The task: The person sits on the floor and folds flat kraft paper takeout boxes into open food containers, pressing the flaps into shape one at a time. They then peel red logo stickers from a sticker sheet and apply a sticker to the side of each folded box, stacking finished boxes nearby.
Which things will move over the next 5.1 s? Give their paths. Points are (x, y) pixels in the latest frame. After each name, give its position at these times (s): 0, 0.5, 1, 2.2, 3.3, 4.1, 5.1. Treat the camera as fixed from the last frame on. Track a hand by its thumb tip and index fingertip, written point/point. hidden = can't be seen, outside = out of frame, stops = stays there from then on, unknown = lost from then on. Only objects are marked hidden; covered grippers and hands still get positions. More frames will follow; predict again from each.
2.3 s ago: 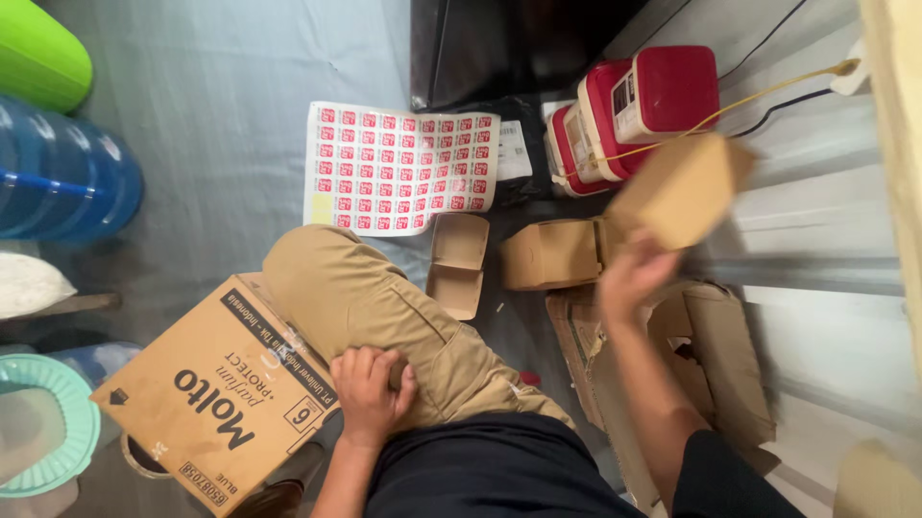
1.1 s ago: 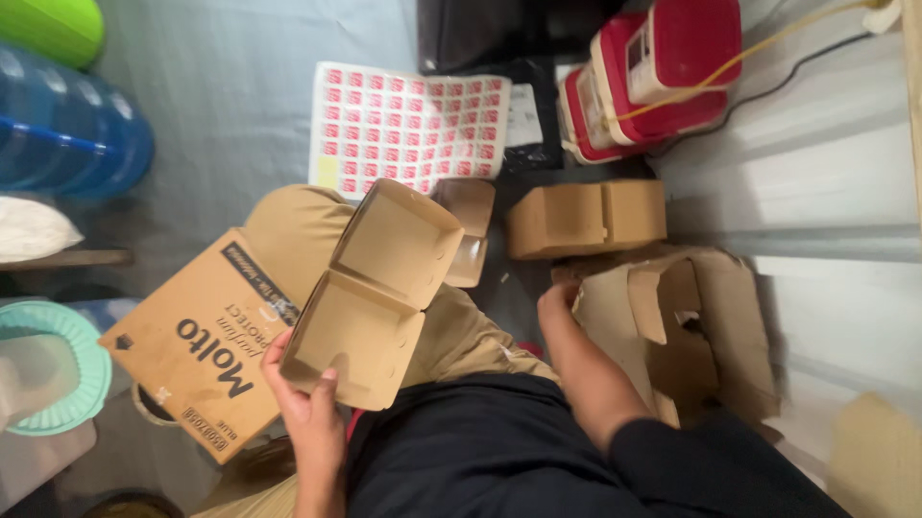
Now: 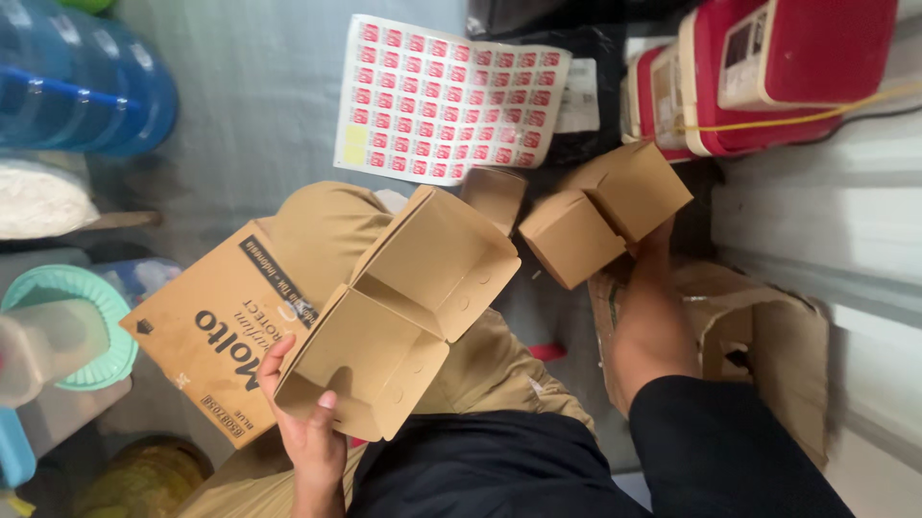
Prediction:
kraft clamshell box with red sticker: (399, 309) (282, 315) (210, 387) (272, 325) (204, 345) (245, 350) (272, 330)
second kraft clamshell box with red sticker: hidden hidden hidden hidden (307, 305) (304, 273) hidden
left hand: (331, 394)/(286, 341) (251, 421)/(245, 390) (268, 449)/(209, 474) (313, 375)/(239, 375) (230, 409)/(222, 375) (293, 412)/(246, 376) (359, 398)/(272, 367)
right hand: (657, 171)/(635, 167) (738, 145)/(734, 127) (303, 371)/(276, 317) (324, 337)/(314, 331) (377, 311)/(345, 293) (363, 313)/(327, 316) (316, 374)/(297, 338)

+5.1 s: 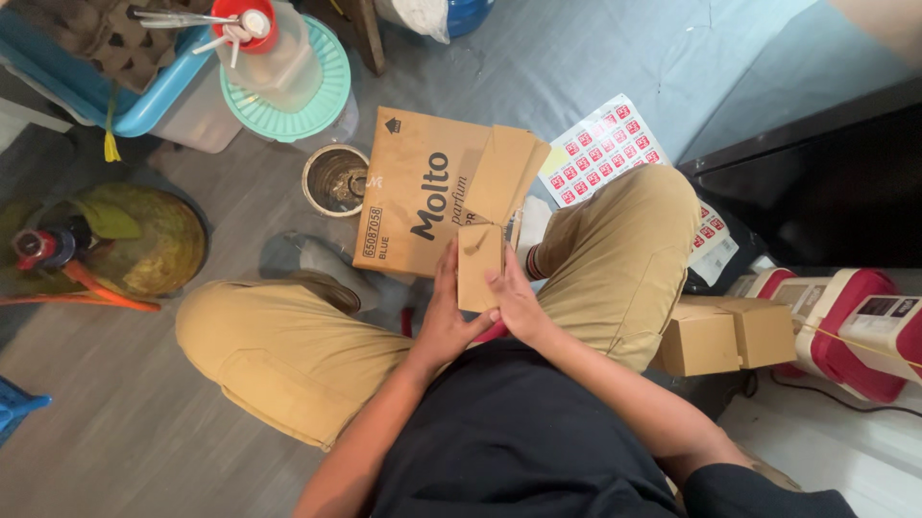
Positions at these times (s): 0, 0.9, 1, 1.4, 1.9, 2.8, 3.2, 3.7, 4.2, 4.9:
kraft clamshell box with red sticker: (491, 216) (473, 283) (469, 287) (471, 288) (472, 295) (466, 303) (467, 303) (463, 304) (463, 297) (425, 255)
left hand: (501, 312)/(454, 239) (454, 313)/(456, 297) (453, 318)/(455, 301) (453, 326)/(460, 303) (455, 332)/(464, 318) (444, 338)/(453, 321) (449, 342)/(453, 325) (448, 336)/(450, 314) (463, 340)/(455, 294) (361, 299)/(363, 273)
right hand: (499, 269)/(487, 237) (482, 322)/(465, 306) (475, 333)/(460, 304) (470, 332)/(459, 299) (472, 338)/(457, 303) (459, 333)/(452, 289) (462, 332)/(466, 306) (464, 345)/(452, 338) (478, 331)/(464, 315) (524, 331)/(514, 313)

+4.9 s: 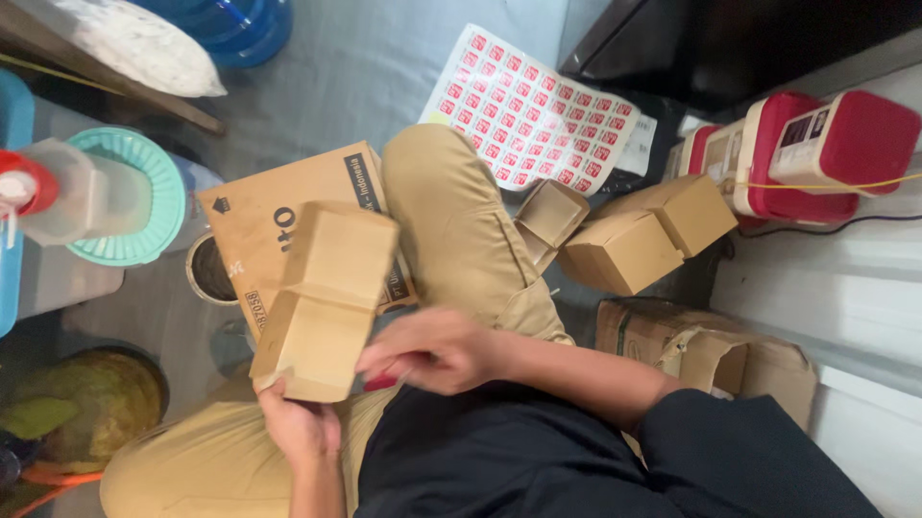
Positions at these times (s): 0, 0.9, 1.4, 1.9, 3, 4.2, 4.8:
kraft clamshell box with red sticker: (326, 299) (323, 300) (300, 280) (235, 333) (356, 301) (418, 289) (432, 290)
stack of small nested kraft boxes: (547, 223) (539, 227) (543, 169) (440, 202) (416, 250) (403, 164) (403, 170)
left hand: (277, 379)/(274, 349) (313, 375)/(305, 357) (307, 362)/(302, 339) (348, 351)/(327, 326) (372, 377)/(370, 355) (387, 365)/(354, 342) (398, 367)/(368, 343)
right hand: (397, 367)/(373, 359) (530, 253)/(534, 243) (552, 221)/(549, 210) (520, 249)/(519, 175) (447, 299)/(439, 242) (478, 269)/(494, 187) (456, 269)/(466, 183)

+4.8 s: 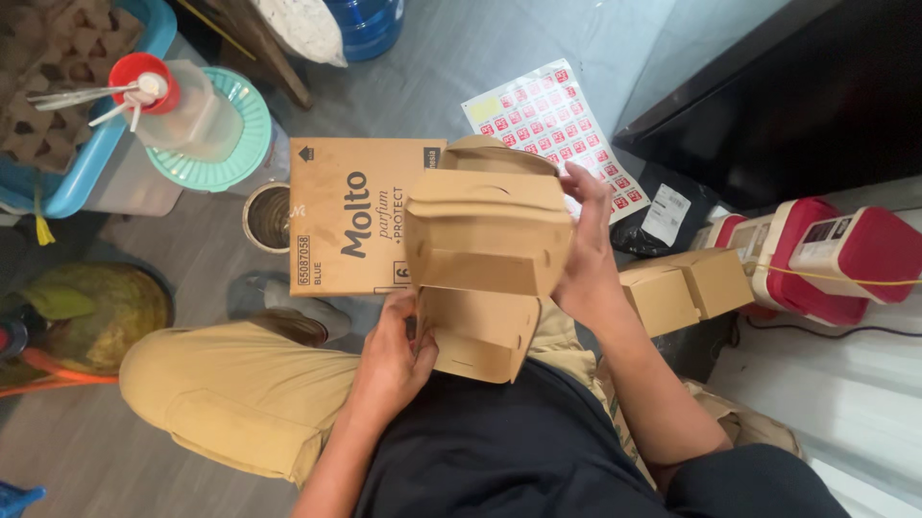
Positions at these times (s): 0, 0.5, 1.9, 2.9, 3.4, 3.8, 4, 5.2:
kraft clamshell box with red sticker: (483, 273) (449, 278) (488, 275) (457, 266) (467, 304) (463, 278) (464, 293) (513, 326)
stack of small nested kraft boxes: (497, 158) (506, 168) (517, 166) (531, 229) (528, 251) (530, 247) (536, 257) (518, 270)
left hand: (432, 335)/(415, 304) (424, 336)/(404, 306) (433, 332)/(417, 295) (527, 356)/(469, 236) (478, 362)/(443, 259) (486, 337)/(457, 227) (506, 345)/(498, 237) (538, 391)/(588, 320)
right hand: (515, 256)/(554, 177) (536, 260)/(556, 178) (565, 268)/(562, 240) (536, 310)/(521, 308) (523, 340)/(521, 325) (528, 316)/(541, 319) (552, 303)/(556, 325) (604, 278)/(581, 255)

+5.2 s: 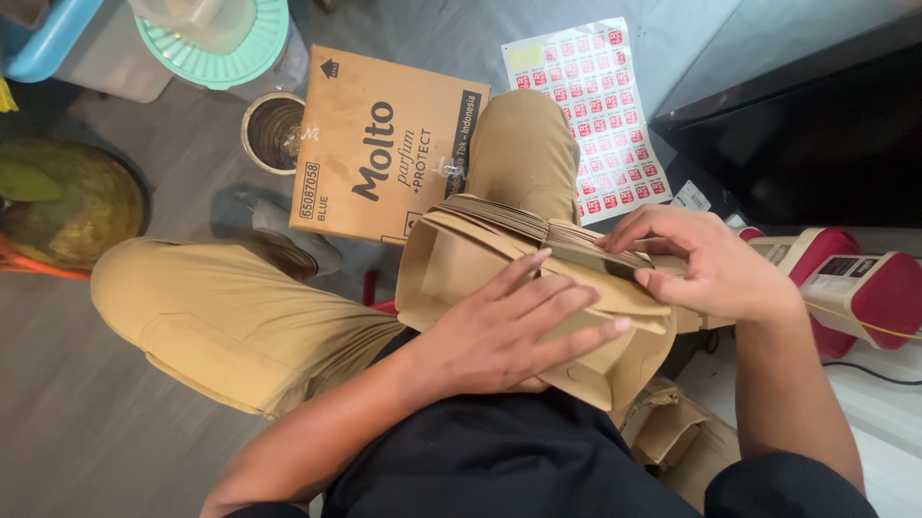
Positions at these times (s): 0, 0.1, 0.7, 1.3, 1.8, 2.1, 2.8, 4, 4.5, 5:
kraft clamshell box with red sticker: (530, 309) (530, 305) (544, 307) (527, 329) (525, 318) (542, 291) (569, 263) hidden hidden hidden
stack of small nested kraft boxes: (547, 252) (547, 249) (547, 257) (529, 268) (535, 264) (531, 284) (548, 274) (727, 126) (569, 123) (558, 136)
left hand: (541, 379)/(619, 325) (540, 381)/(624, 304) (541, 336)/(535, 240) (440, 278)/(442, 273) (450, 265)/(446, 258) (487, 222)/(453, 167) (454, 233)/(451, 196) (590, 260)/(560, 181) (490, 233)/(478, 177) (479, 249)/(472, 198)
right hand: (637, 280)/(617, 249) (640, 267)/(624, 249) (628, 326)/(611, 265) (620, 330)/(592, 288) (616, 342)/(591, 290) (644, 291)/(617, 255) (651, 339)/(667, 265) (665, 202)/(679, 174) (574, 152)/(585, 110) (596, 173)/(636, 210)

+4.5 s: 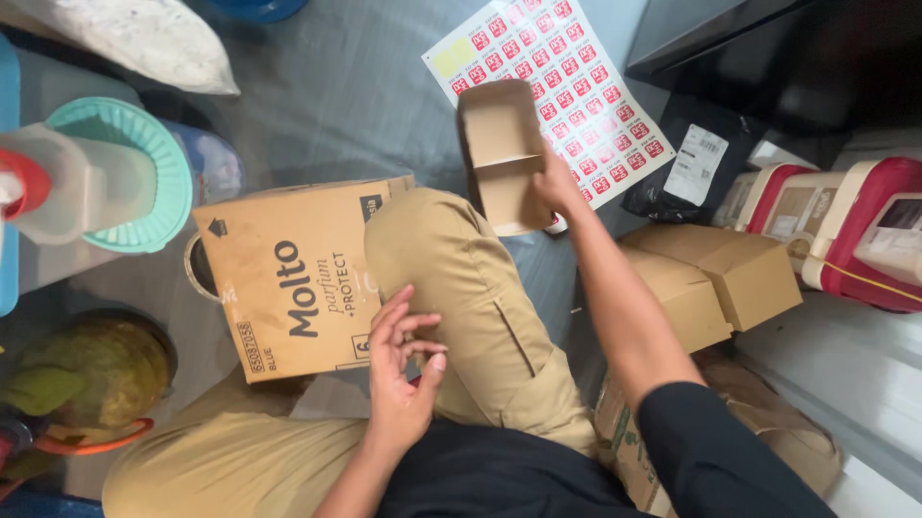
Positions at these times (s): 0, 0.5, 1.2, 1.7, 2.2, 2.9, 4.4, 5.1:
stack of small nested kraft boxes: (506, 158) (499, 178) stops
sheet of red logo stickers: (559, 101) (559, 101) (559, 94) (564, 134) (817, 391) (298, 238) (332, 239) (344, 247)
left hand: (441, 353)/(405, 302) (443, 356)/(413, 312) (429, 331)/(415, 295) (403, 354)/(396, 327) (361, 346)/(350, 317) (245, 350)/(232, 325) (314, 307)/(297, 284) (265, 316)/(261, 315)
right hand: (533, 162)/(531, 110) (571, 165)/(633, 185) (619, 128)/(617, 128) (593, 173)/(590, 154) (843, 418)/(862, 328) (474, 174)/(432, 133) (414, 295)/(365, 221) (396, 296)/(377, 235)

